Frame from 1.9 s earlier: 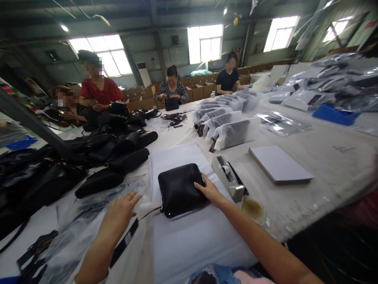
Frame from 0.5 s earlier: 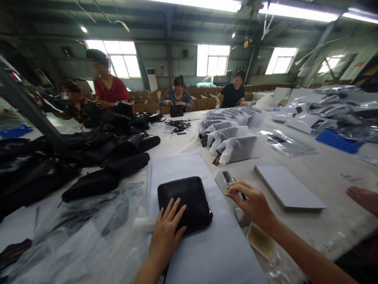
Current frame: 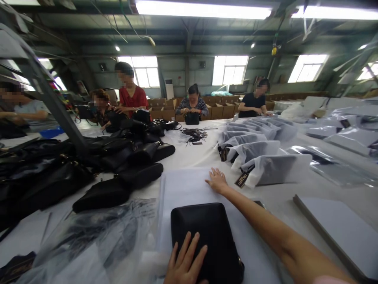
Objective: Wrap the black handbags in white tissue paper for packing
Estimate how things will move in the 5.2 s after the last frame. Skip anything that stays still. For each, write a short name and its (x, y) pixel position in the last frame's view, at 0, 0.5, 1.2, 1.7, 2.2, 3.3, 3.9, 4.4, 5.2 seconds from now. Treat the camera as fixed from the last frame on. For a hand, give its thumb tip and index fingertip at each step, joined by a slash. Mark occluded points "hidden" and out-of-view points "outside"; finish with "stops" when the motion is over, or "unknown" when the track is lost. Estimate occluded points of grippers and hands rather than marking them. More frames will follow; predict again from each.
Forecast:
black handbag with tag: (204, 241) (204, 238) (212, 269) (208, 259) (211, 261) (214, 276) (212, 275) (211, 274) (207, 267)
white tissue paper sheet: (198, 229) (197, 214) (212, 250) (210, 250) (215, 266) outside outside outside outside
left hand: (205, 277)/(207, 248) (196, 263)/(206, 248) (181, 222)/(195, 210) (185, 274)/(195, 262) outside/(219, 261) outside/(215, 278) unknown
right hand: (206, 180)/(208, 173) (207, 174)/(206, 175) (235, 231)/(231, 210) (233, 268)/(217, 259) (239, 275)/(224, 273) outside outside outside outside/(227, 273)

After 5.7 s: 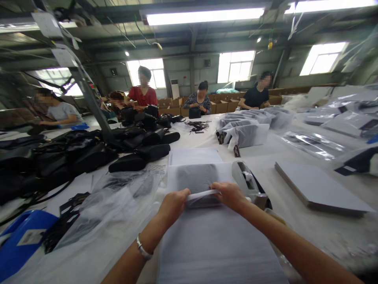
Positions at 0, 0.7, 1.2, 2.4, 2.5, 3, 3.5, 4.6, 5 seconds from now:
piece of clear tape: hidden hidden hidden (263, 204) (264, 204) (258, 189) (211, 174) (212, 178) (212, 178)
left hand: (184, 200)/(189, 198) (181, 182)/(185, 178) (197, 195)/(203, 187) (200, 197)/(203, 187) stops
right hand: (216, 194)/(212, 190) (210, 184)/(210, 182) (220, 173)/(219, 171) (266, 206)/(264, 209) (266, 205)/(265, 208) (266, 190)/(257, 191) (212, 179)/(215, 178) (259, 187)/(258, 187) (266, 206)/(264, 208)

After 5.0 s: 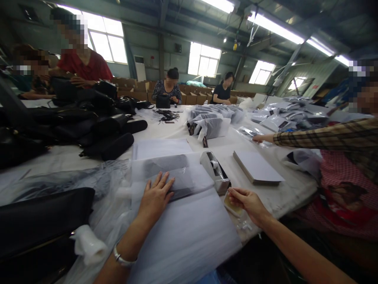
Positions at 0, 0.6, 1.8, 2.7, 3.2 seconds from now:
black handbag with tag: (168, 176) (167, 178) (163, 178) (163, 150) (166, 152)
white tissue paper sheet: (171, 177) (170, 179) (167, 178) (163, 151) (164, 151)
piece of clear tape: (227, 188) (224, 177) (166, 164) hidden hidden
left hand: (170, 192)/(174, 179) (160, 182)/(166, 170) (150, 181)/(153, 169) (154, 157)/(146, 144) (118, 224)/(120, 192)
right hand: (230, 190)/(228, 191) (232, 176)/(224, 177) (170, 162)/(171, 160) (176, 148)/(169, 140) (184, 152)/(173, 148)

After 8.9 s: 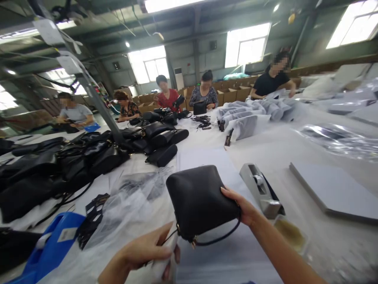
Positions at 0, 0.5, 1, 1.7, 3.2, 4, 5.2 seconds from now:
black handbag with tag: (202, 200) (211, 186) (211, 188) (210, 187) (210, 183) (212, 191) (211, 189)
white tissue paper sheet: (219, 237) (219, 237) (219, 237) (219, 237) (204, 175) (208, 179) (213, 197)
left hand: (171, 253)/(187, 231) (182, 201)/(186, 192) (190, 192)/(191, 185) (214, 201)/(213, 184) (211, 201)/(212, 183) (199, 176)/(205, 171) (207, 209)/(212, 195)
right hand: (220, 189)/(213, 184) (227, 179)/(224, 174) (228, 187)/(230, 177) (281, 246)/(284, 233) (213, 149)/(212, 150) (221, 177)/(215, 160) (242, 231)/(236, 221)

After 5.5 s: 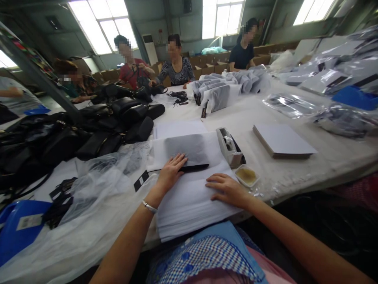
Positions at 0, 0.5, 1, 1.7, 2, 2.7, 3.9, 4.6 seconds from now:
right hand: (212, 198)/(206, 186) (207, 187)/(206, 190) (206, 195)/(205, 194) (205, 185)/(204, 187) (205, 199)/(201, 193) (202, 186)/(201, 189) (198, 183)/(199, 183) (203, 179)/(198, 179)

